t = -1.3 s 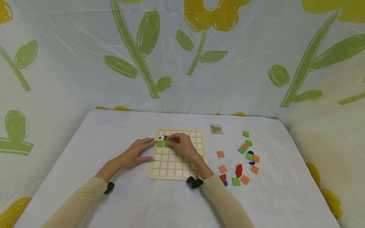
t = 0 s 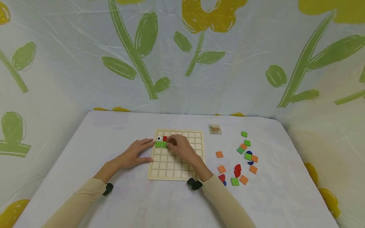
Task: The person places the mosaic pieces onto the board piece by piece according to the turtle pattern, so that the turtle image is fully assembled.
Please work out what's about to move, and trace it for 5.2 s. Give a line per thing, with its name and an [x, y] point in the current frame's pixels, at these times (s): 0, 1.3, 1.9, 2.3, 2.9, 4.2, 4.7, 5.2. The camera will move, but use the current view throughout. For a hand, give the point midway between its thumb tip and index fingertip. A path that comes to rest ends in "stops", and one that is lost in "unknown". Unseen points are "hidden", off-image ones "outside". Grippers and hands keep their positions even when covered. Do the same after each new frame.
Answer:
green square tile: [235, 182] [235, 182] [235, 182] [235, 182] hidden [230, 177] [219, 169] [207, 162]
right hand: [166, 144] [196, 153] [212, 158] [222, 164] [230, 180] [230, 178] [221, 169] [209, 163]

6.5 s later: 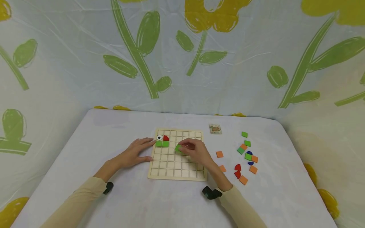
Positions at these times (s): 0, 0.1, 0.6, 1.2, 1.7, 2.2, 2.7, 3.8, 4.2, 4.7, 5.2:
green square tile: [178, 148] [176, 148] [167, 147] [164, 150] stops
right hand: [179, 148] [177, 147] [169, 147] [164, 149] [164, 149] [168, 149] [180, 154] [212, 166] [219, 177] [222, 183] [221, 183]

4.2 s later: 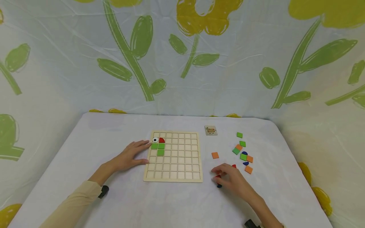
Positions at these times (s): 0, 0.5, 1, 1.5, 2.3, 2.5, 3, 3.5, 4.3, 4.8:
red quarter-circle tile: [218, 177] [218, 180] [218, 179] [218, 178] [209, 172] [203, 169] [194, 162] [182, 159] [165, 157] [159, 158]
right hand: [214, 177] [217, 184] [217, 183] [217, 182] [208, 175] [204, 170] [194, 164] [183, 161] [167, 158] [161, 158]

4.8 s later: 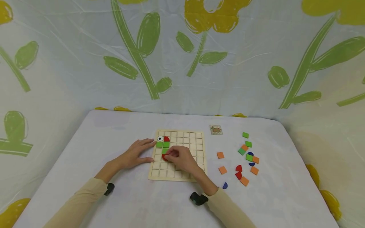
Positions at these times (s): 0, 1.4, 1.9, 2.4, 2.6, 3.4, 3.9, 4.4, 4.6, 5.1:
right hand: [166, 157] [165, 158] [168, 156] [183, 155] [190, 155] [216, 154] [222, 155] [222, 156] [222, 156] [215, 152]

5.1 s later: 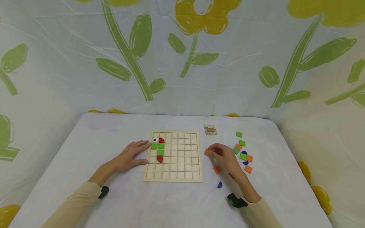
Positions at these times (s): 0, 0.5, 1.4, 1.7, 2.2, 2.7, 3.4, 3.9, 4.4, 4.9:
orange square tile: [208, 152] [198, 149] [176, 147] [171, 148] [167, 150] stops
right hand: [209, 151] [199, 149] [178, 147] [172, 147] [168, 149] [167, 152] [171, 151] [182, 152] [194, 153] [206, 158]

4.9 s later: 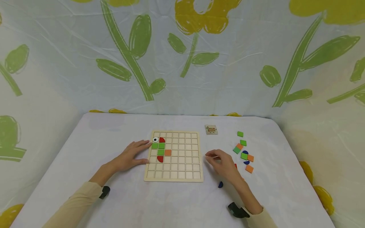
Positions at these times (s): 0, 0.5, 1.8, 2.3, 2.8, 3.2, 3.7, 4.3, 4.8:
orange square tile: [217, 169] [217, 169] [214, 167] [206, 162] [195, 158] [184, 156] [174, 156] [167, 158] [166, 159]
right hand: [207, 158] [213, 168] [214, 166] [207, 162] [197, 158] [186, 156] [176, 156] [169, 158] [167, 159]

